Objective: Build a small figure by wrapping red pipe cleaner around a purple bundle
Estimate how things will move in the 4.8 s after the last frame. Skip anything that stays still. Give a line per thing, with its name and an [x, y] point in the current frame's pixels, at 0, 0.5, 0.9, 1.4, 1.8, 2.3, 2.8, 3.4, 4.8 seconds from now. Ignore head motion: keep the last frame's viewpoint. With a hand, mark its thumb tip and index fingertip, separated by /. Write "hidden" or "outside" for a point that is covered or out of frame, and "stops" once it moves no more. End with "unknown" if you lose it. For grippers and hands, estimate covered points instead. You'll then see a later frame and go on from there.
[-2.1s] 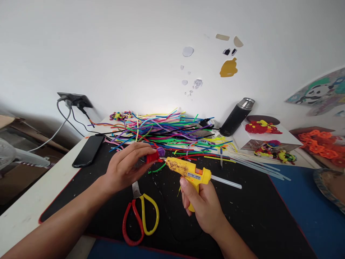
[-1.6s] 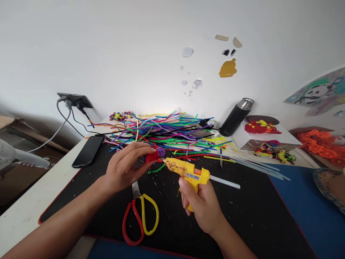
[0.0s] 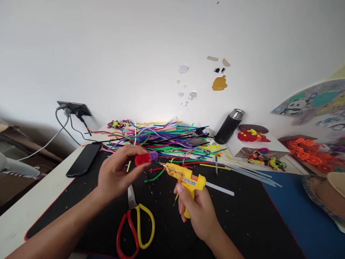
red and purple pipe cleaner figure: [146, 158] [143, 147] [152, 157] [159, 163] [164, 173] [168, 180] [168, 180] [169, 182] [160, 183]
yellow hot glue gun: [186, 180] [201, 183] [214, 192] stops
left hand: [148, 162]/[146, 156] [148, 151]/[144, 145] [157, 163]/[154, 155] [161, 167]/[159, 160] [165, 176]/[165, 169] [167, 183]/[170, 179] [168, 182]/[172, 179] [168, 184]/[174, 180] [161, 187]/[165, 179]
right hand: [178, 183]/[174, 196] [199, 179]/[189, 188] [215, 186]/[204, 194] [216, 193]/[219, 210] [189, 185]/[192, 191] [175, 180]/[174, 173] [175, 178]/[173, 177] [175, 177]/[175, 178] [165, 181]/[165, 191]

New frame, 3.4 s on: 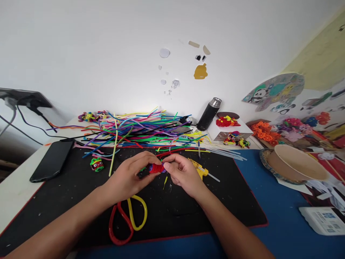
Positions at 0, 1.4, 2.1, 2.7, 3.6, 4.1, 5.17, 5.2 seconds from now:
red and purple pipe cleaner figure: [157, 168] [149, 171] [150, 157] [160, 152] [155, 155] [152, 158] [157, 154] [157, 154]
left hand: [157, 171]/[162, 166] [151, 173]/[154, 166] [150, 162]/[155, 145] [160, 168]/[158, 140] [153, 159]/[158, 145] [153, 162]/[156, 149] [141, 147]/[140, 138] [141, 147]/[139, 138]
right hand: [164, 163]/[164, 165] [154, 168]/[155, 177] [155, 156]/[154, 167] [164, 153]/[166, 167] [159, 157]/[162, 167] [156, 159]/[160, 169] [160, 155]/[164, 168] [161, 154]/[163, 168]

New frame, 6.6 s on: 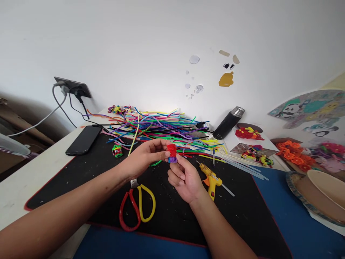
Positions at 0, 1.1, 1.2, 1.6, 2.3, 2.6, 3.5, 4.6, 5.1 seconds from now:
red and purple pipe cleaner figure: [171, 153] [178, 149] [178, 149] [177, 150] [171, 153] [169, 152] [168, 154] stops
left hand: [173, 155]/[172, 148] [167, 146]/[169, 146] [167, 148]/[168, 147] [174, 158]/[177, 147] [175, 152]/[176, 147] [168, 141]/[173, 145] [170, 165]/[177, 144] [170, 164]/[173, 149] [172, 166]/[175, 145]
right hand: [176, 154]/[178, 168] [182, 150]/[173, 157] [182, 150]/[172, 157] [182, 151]/[178, 163] [175, 154]/[175, 165] [175, 154]/[174, 166] [172, 154]/[177, 168] [171, 156]/[170, 167] [170, 155]/[172, 166]

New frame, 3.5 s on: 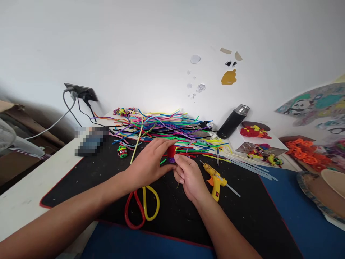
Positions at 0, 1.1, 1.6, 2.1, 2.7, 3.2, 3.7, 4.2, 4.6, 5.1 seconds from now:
left hand: [173, 164]/[179, 143] [173, 163]/[176, 148] [175, 165]/[177, 145] [170, 159]/[174, 148] [170, 158]/[174, 149] [171, 159]/[175, 149] [173, 159]/[175, 148] [172, 163]/[175, 150] [168, 162]/[174, 148] [169, 160]/[174, 145]
right hand: [175, 153]/[180, 167] [173, 155]/[173, 166] [172, 154]/[175, 166] [170, 156]/[168, 162] [170, 157]/[168, 163] [169, 158]/[168, 161] [170, 159]/[168, 160] [169, 161]/[169, 164] stops

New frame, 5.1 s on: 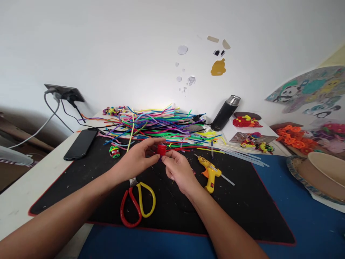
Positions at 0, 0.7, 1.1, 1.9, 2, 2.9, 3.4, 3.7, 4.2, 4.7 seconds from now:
red and purple pipe cleaner figure: [162, 152] [162, 151] [166, 147] [168, 145] [166, 148] [131, 119] [130, 116] [133, 118] [138, 123] [138, 122]
long red pipe cleaner: [178, 148] [178, 148] [178, 148] [178, 148] [178, 148] [178, 148] [178, 148] [178, 148] [156, 135] [159, 120]
left hand: [162, 156]/[166, 141] [158, 142]/[160, 132] [146, 126]/[145, 129] [164, 161]/[165, 131] [165, 161]/[167, 133] [138, 122]/[137, 117] [134, 119]/[138, 115] [137, 122]/[140, 115] [141, 131]/[144, 115] [142, 130]/[144, 116]
right hand: [161, 156]/[165, 159] [162, 155]/[165, 157] [168, 152]/[170, 156] [170, 150]/[172, 155] [168, 151]/[169, 156] [169, 146]/[169, 154] [174, 146]/[175, 144] [176, 143]/[177, 141] [177, 142]/[177, 143] [183, 135]/[183, 135]

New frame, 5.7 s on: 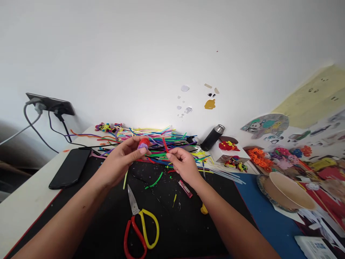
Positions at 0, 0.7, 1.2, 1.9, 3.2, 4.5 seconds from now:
red and purple pipe cleaner figure: [143, 145] [155, 160] [167, 186] stops
yellow hot glue gun: [204, 204] [204, 204] [204, 204] [204, 204] [212, 184] [190, 171]
long red pipe cleaner: [168, 152] [176, 174] [179, 210] [161, 202] [145, 190] [138, 186]
left hand: [148, 147]/[147, 142] [159, 165]/[159, 155] [166, 192]/[172, 177] [171, 171]/[166, 177] [174, 182]/[164, 185] [162, 164]/[155, 171]
right hand: [168, 153]/[169, 157] [178, 158]/[176, 162] [180, 177]/[177, 182] [190, 191]/[188, 195] [214, 186]/[209, 194] [186, 175]/[180, 177]

